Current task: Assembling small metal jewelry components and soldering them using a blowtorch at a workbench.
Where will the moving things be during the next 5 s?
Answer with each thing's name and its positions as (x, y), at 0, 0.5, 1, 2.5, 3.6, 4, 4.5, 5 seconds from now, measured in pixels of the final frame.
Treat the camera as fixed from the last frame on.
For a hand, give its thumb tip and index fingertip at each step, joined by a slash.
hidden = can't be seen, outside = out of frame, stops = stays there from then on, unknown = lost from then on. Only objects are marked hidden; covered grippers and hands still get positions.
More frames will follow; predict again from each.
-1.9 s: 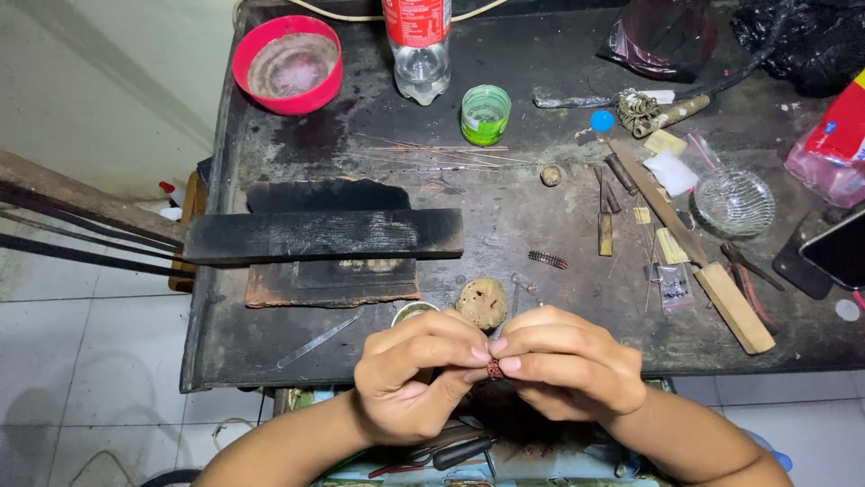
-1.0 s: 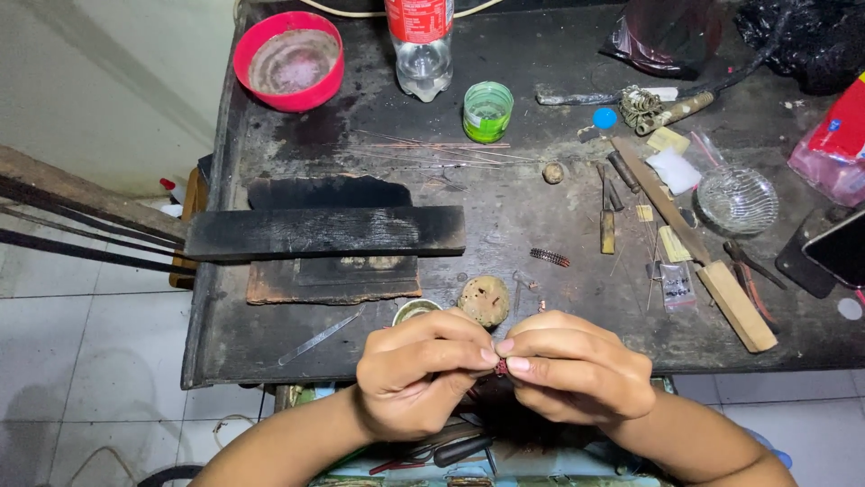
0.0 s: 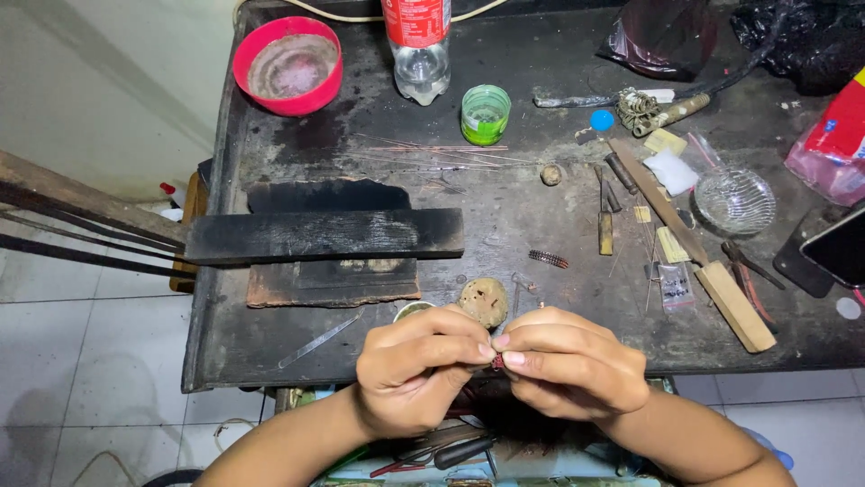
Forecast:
small copper beaded jewelry piece: (497, 361) (495, 353) (498, 329) (496, 347) (493, 364) stops
left hand: (479, 357)/(486, 356) (476, 343)/(474, 334) (473, 349)/(475, 331) (482, 346)/(484, 340) (481, 372)/(478, 352) (483, 385)/(476, 363) stops
right hand: (514, 379)/(512, 355) (510, 369)/(509, 351) (496, 338)/(522, 320) (509, 346)/(509, 343) (505, 362)/(505, 355) (510, 371)/(508, 364) stops

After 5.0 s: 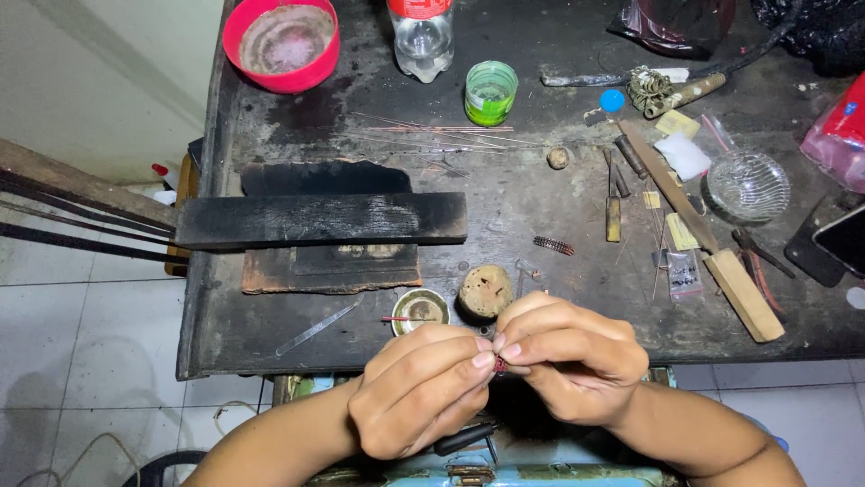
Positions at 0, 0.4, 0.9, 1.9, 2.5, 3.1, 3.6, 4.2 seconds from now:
left hand: (487, 380)/(480, 357) (485, 381)/(478, 359) (485, 379)/(478, 357) (480, 358)/(482, 351) (477, 373)/(484, 360) stops

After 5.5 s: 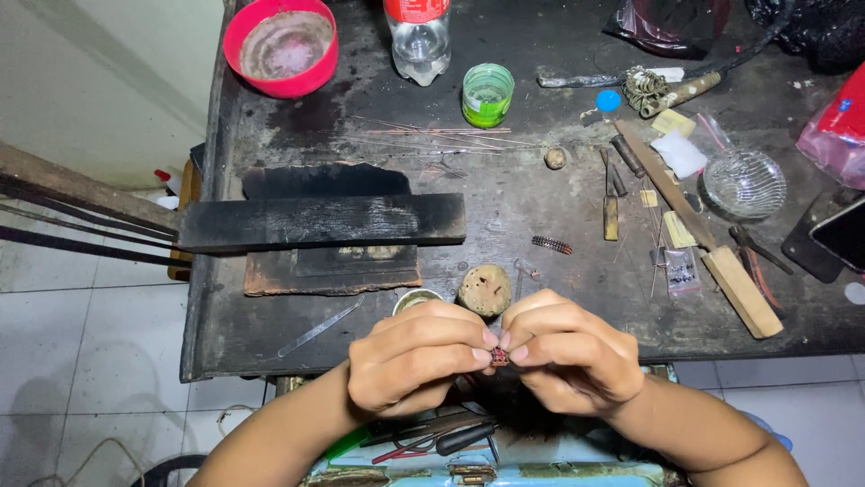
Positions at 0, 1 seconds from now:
left hand: (461, 363)/(482, 354) (466, 393)/(468, 373)

